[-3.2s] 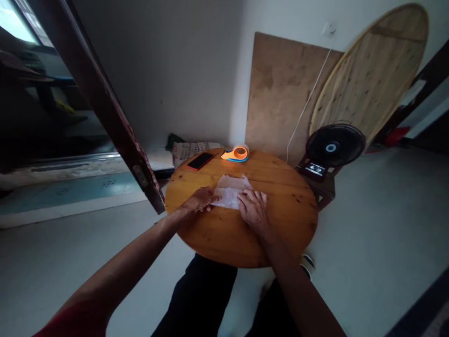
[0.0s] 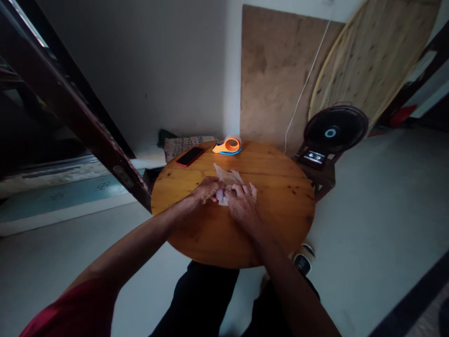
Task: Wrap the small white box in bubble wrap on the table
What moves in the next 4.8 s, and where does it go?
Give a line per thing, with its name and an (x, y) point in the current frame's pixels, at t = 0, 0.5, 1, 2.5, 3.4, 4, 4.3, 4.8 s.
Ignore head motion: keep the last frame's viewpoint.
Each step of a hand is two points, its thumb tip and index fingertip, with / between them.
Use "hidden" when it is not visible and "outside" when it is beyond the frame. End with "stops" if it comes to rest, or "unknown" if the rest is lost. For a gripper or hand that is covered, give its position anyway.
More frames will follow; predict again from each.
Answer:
right hand: (230, 197)/(225, 192) (234, 200)/(232, 186) (247, 191)/(249, 182) (221, 154)/(224, 150) (247, 194)/(248, 192) (248, 195)/(247, 197) (248, 194)/(249, 196) (237, 187)/(243, 175)

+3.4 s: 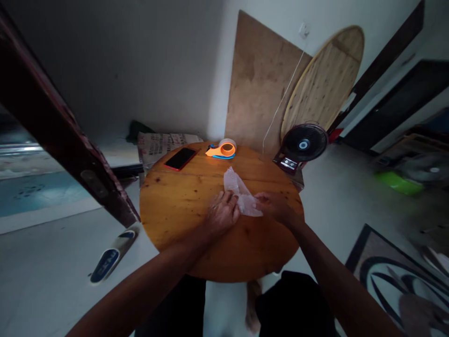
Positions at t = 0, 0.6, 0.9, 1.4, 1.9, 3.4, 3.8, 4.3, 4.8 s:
right hand: (255, 202)/(253, 200) (252, 203)/(251, 205) (251, 202)/(251, 203) (244, 196)/(246, 183) (245, 197)/(244, 188) (240, 192)/(235, 191) (239, 190)/(232, 188) (237, 186)/(236, 186) (233, 186)/(233, 185)

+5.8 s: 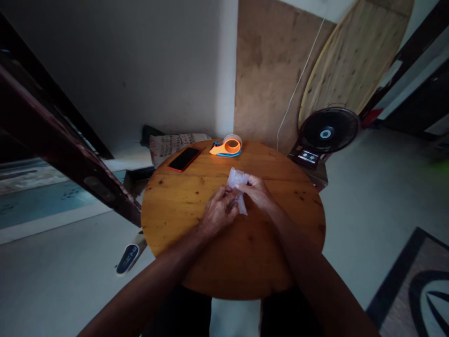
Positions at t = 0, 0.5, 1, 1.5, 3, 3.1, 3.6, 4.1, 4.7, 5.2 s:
translucent bubble wrap sheet: (238, 190) (236, 198) (239, 204) (239, 206) (234, 199) (232, 198) stops
left hand: (235, 205)/(240, 198) (235, 203)/(228, 185) (233, 206)/(232, 204) (237, 214)/(238, 205) (233, 198)/(236, 190) (232, 195)/(234, 189) (231, 195)/(228, 189) (229, 195)/(230, 189) (228, 193)/(227, 187) (231, 198)/(229, 188)
right hand: (236, 186)/(236, 183) (236, 195)/(236, 196) (242, 204)/(239, 205) (242, 211)/(240, 208) (232, 204)/(227, 188) (232, 203)/(227, 189) (231, 203)/(226, 194) (231, 202)/(228, 189) (231, 195)/(225, 190) (235, 187)/(229, 191)

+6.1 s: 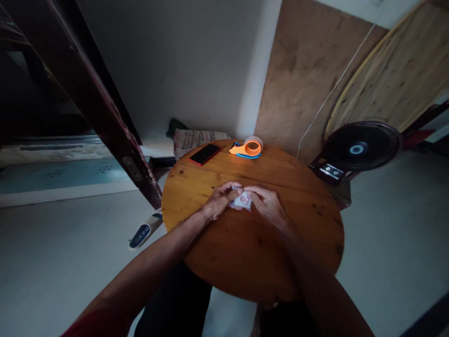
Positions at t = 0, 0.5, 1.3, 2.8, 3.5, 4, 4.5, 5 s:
right hand: (250, 193)/(241, 190) (244, 199)/(235, 188) (241, 200)/(233, 193) (241, 205)/(241, 200) (244, 204)/(238, 192) (243, 203)/(238, 195) (245, 205)/(243, 190) (245, 205)/(242, 190)

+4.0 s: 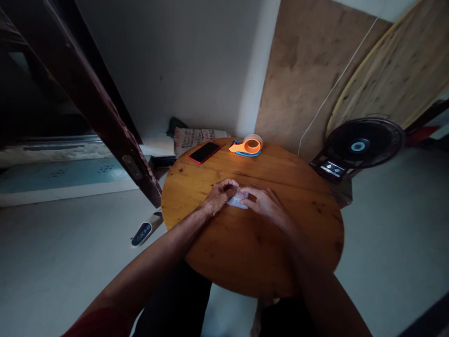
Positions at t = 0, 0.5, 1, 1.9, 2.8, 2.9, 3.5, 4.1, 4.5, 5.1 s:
left hand: (240, 191)/(239, 188) (239, 190)/(241, 191) (239, 191)/(238, 185) (237, 191)/(236, 184) (228, 186)/(229, 180) (228, 186)/(229, 180) (230, 187)/(231, 182) (242, 185)/(241, 182) (245, 192)/(242, 186) (244, 194)/(242, 186)
right hand: (242, 201)/(237, 193) (244, 202)/(242, 187) (244, 202)/(241, 188) (244, 200)/(238, 195) (246, 195)/(243, 185) (248, 193)/(244, 189) (246, 194)/(240, 192) (254, 185)/(251, 171) (266, 176)/(267, 164) (253, 191)/(254, 194)

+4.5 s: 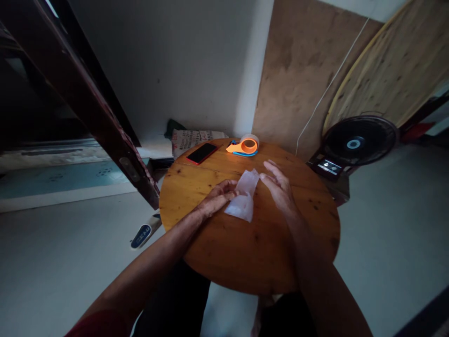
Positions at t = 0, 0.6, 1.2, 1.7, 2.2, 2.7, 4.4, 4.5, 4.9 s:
small white box with red print: hidden (240, 205) (242, 202) (231, 199) (242, 202) (242, 202) (243, 204) (243, 204) (260, 184)
left hand: (241, 191)/(239, 185) (241, 193)/(239, 185) (234, 184)/(227, 181) (231, 185)/(228, 181) unknown
right hand: (262, 175)/(263, 163) (250, 190)/(251, 193) (256, 187)/(256, 190) (261, 181)/(260, 186) (260, 179)/(258, 179) (253, 186)/(249, 184) (247, 212)/(241, 199) (246, 215)/(242, 203) (262, 193)/(258, 183)

